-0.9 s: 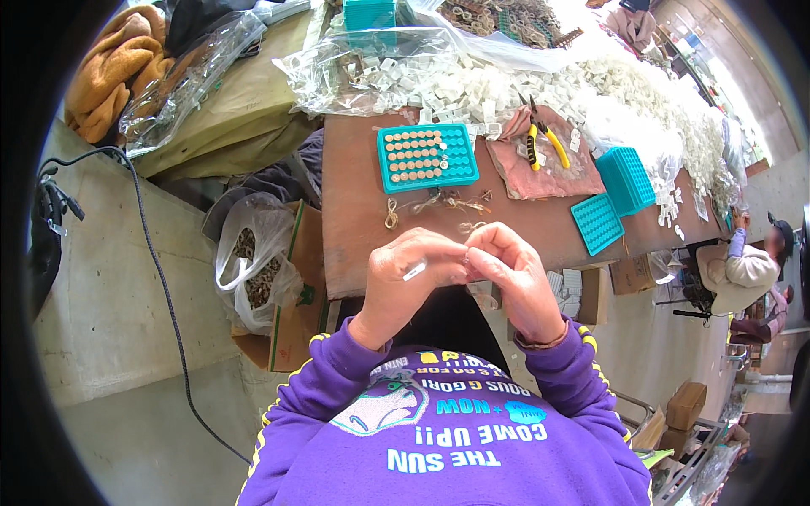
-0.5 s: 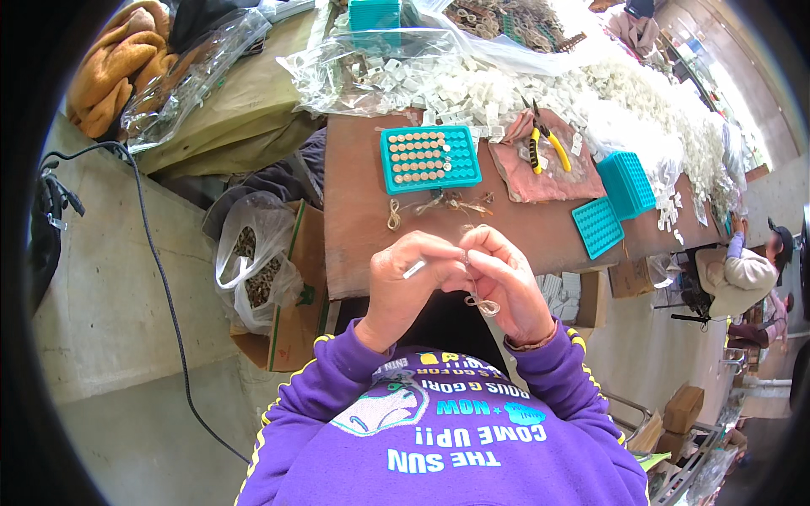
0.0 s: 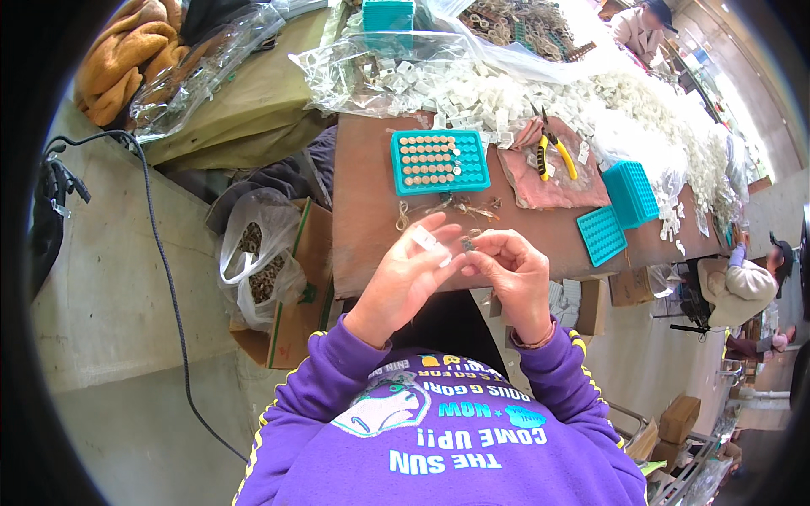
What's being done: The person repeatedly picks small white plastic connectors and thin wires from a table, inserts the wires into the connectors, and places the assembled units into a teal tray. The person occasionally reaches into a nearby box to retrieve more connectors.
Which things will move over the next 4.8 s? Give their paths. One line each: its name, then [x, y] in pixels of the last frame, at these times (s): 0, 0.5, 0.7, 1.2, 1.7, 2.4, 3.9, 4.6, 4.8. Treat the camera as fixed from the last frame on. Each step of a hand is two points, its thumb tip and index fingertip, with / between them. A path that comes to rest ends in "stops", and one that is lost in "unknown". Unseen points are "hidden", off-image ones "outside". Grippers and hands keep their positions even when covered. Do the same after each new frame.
small white hinged plastic case: [430, 244] [433, 243] [442, 244] [464, 250] [444, 238] [429, 224] [426, 201] [436, 203] [438, 205]
thin coiled wire with small circuit board: [491, 300] [484, 299] [483, 304] [464, 328] hidden hidden [430, 260] [418, 266] [418, 268]
silver button cell battery: hidden hidden hidden hidden hidden hidden [460, 145] [433, 211] [434, 209]
left hand: [439, 242]/[446, 219] [440, 264]/[441, 241] [443, 267]/[439, 247] [453, 272]/[447, 260] [440, 256]/[434, 248] [412, 230]/[426, 234] [411, 205]/[421, 205] [422, 210]/[428, 207] [422, 211]/[430, 210]
right hand: [470, 257]/[472, 246] [456, 261]/[451, 259] [457, 266]/[454, 264] [457, 268]/[456, 269] [457, 265]/[463, 267] [434, 272]/[432, 268] [460, 142]/[461, 135] [446, 220]/[442, 207] [446, 212]/[442, 200]

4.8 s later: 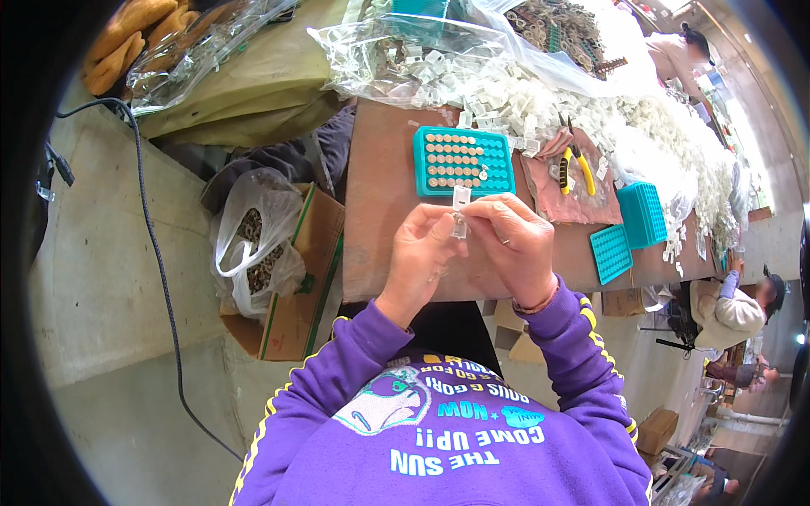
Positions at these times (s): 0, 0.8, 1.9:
silver button cell battery: [485, 168] [485, 168] [458, 214]
right hand: [471, 221]/[470, 208] [489, 192]/[491, 170] [471, 220]/[470, 211]

